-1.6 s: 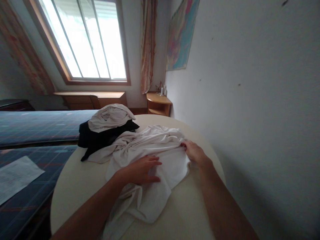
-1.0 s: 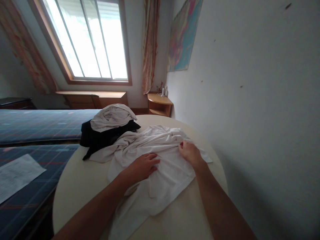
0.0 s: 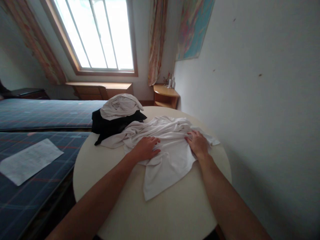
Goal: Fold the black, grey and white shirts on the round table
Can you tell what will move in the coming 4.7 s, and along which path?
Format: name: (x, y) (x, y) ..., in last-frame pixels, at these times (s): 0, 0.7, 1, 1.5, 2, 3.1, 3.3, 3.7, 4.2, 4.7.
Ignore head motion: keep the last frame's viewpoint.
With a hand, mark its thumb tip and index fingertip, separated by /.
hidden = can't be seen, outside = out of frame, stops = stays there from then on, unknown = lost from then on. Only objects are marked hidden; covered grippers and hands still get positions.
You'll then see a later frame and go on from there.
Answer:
white T-shirt: (164, 145) (164, 137) (164, 139) (164, 143) (164, 150) (162, 164) (164, 171) stops
left hand: (159, 151)/(160, 144) (151, 143)/(152, 141) (153, 147)/(152, 144) (152, 143)/(152, 141) (155, 144)/(155, 142) (159, 190)/(168, 176) (161, 164)/(164, 150) (153, 187)/(161, 167) (156, 164)/(157, 148) (162, 146)/(159, 138)
right hand: (187, 136)/(188, 134) (166, 152)/(161, 150) (160, 168)/(157, 159) (151, 187)/(146, 183) (142, 205)/(139, 199) (181, 163)/(186, 161) (175, 154)/(173, 144) (176, 182)/(177, 163) (171, 165)/(174, 148) (174, 145)/(178, 141)

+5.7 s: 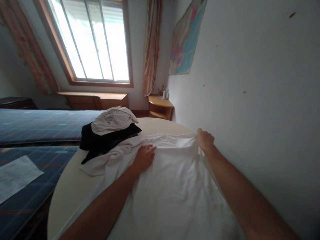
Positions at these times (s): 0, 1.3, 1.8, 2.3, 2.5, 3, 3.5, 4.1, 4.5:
left hand: (153, 154)/(156, 148) (156, 158)/(155, 150) (154, 158)/(155, 150) (155, 160)/(157, 152) stops
right hand: (200, 135)/(199, 134) (169, 145)/(172, 140) (192, 146)/(194, 143) (186, 139)/(185, 130) (176, 149)/(178, 139) (188, 135)/(185, 133) (181, 145)/(183, 140) (185, 147)/(187, 146) (193, 148)/(195, 149)

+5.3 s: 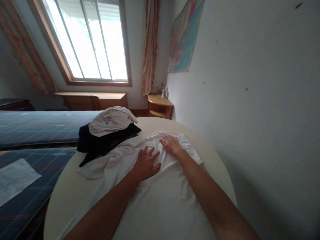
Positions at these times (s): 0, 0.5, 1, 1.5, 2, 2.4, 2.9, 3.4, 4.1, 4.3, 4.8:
white T-shirt: (157, 185) (155, 183) (157, 183) (157, 182) (157, 179) (156, 179) (159, 184) (160, 188) (156, 188) stops
left hand: (159, 164)/(160, 153) (149, 152)/(146, 143) (153, 142)/(147, 136) (155, 142)/(154, 133) (157, 145)/(156, 138) (156, 144)/(155, 137) (166, 149)/(173, 142) (176, 161)/(179, 156) (169, 148)/(171, 143) (170, 149)/(171, 146) (166, 146)/(166, 144)
right hand: (160, 140)/(162, 136) (157, 139)/(161, 134) (173, 142)/(176, 138) (173, 143)/(177, 136) (168, 138)/(172, 133) (174, 136)/(175, 134) (195, 148)/(198, 150) (196, 151)/(200, 154) (177, 166)/(174, 157) (178, 165)/(180, 163) (170, 163)/(171, 162)

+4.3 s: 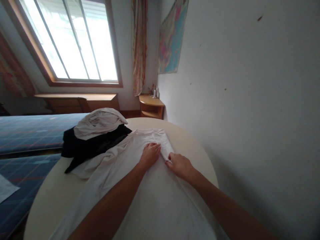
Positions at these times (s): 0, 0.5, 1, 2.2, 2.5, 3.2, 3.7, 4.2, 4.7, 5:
white T-shirt: (147, 185) (147, 185) (146, 185) (147, 185) (154, 182) (156, 181) (157, 177) (158, 176) (163, 179) (161, 180)
left hand: (160, 147)/(161, 145) (156, 145)/(157, 143) (152, 145)/(152, 143) (152, 146)/(157, 144) (161, 147)/(162, 142) (151, 150)/(150, 143) (150, 141)/(143, 135) (146, 146)/(145, 140) (157, 164)/(153, 153) (129, 150)/(129, 149)
right hand: (167, 161)/(169, 160) (160, 161)/(161, 160) (154, 164)/(154, 162) unknown

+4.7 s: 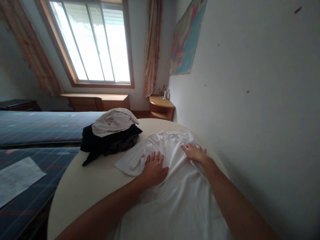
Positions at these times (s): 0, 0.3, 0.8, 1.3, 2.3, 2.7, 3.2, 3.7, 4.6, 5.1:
white T-shirt: (173, 183) (170, 184) (169, 184) (169, 184) (169, 186) (172, 186) (173, 184) (172, 179) (167, 178) (168, 178)
left hand: (166, 166)/(163, 155) (139, 150)/(139, 149) (126, 150)/(124, 151) (146, 152)/(144, 145) (151, 160)/(150, 145) (149, 158)/(152, 151) (145, 165)/(154, 160) (146, 171)/(156, 171) (143, 165)/(150, 162) (142, 164)/(145, 163)

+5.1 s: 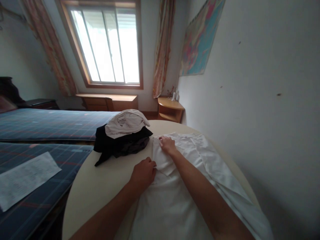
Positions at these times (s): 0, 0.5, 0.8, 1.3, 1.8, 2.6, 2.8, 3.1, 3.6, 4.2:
white T-shirt: (181, 187) (184, 189) (184, 189) (184, 188) (185, 194) (186, 194) (186, 194) (186, 194) (186, 188) (182, 192)
left hand: (153, 169)/(156, 168) (151, 168)/(156, 168) (154, 167)/(159, 163) (149, 161)/(152, 161) (148, 160)/(151, 159) (151, 159)/(150, 161) (150, 160)/(151, 159) (151, 161)/(154, 156) (151, 161)/(153, 159) (154, 161)/(157, 161)
right hand: (160, 143)/(158, 139) (163, 148)/(167, 143) (164, 149)/(169, 143) (163, 146)/(167, 141) (163, 165)/(163, 163) (165, 166)/(163, 159) (163, 167)/(162, 157) (167, 159)/(166, 151) (177, 147)/(184, 142) (151, 148)/(158, 140)

